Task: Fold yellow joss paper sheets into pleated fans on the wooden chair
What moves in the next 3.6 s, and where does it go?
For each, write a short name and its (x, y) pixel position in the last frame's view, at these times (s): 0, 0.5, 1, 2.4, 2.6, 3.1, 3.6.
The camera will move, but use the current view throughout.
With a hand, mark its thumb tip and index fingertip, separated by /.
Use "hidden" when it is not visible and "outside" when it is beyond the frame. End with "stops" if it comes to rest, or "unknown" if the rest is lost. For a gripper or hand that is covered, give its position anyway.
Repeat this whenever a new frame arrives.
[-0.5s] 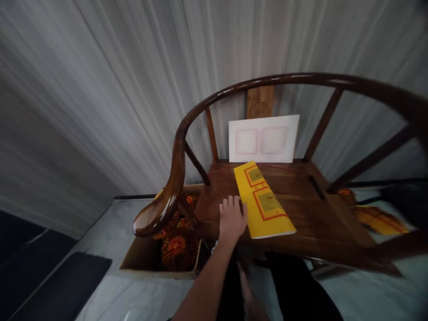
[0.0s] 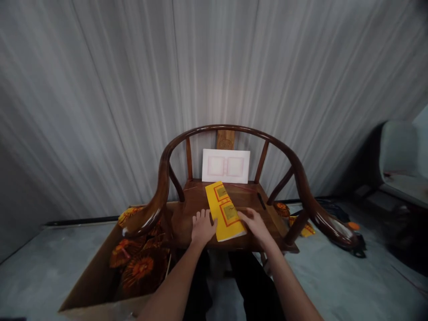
stack of flat yellow joss paper: (225, 212) (224, 233) (229, 258) (238, 236) (232, 234) (227, 222) (226, 223)
left hand: (215, 218)/(211, 214) (209, 249)/(203, 238) (212, 279)/(206, 265) (199, 246)/(211, 249) (200, 234)/(206, 236) (197, 219)/(192, 212) (197, 220)/(193, 216)

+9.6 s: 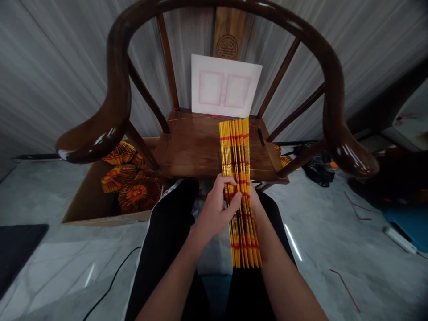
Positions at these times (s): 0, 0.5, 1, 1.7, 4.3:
white sheet with faint red squares: (224, 87) (224, 87) (224, 87) (224, 87) (242, 62)
left hand: (238, 193)/(236, 187) (247, 199)/(238, 188) (244, 197)/(238, 187) (227, 192)/(235, 188) (224, 193)/(225, 192)

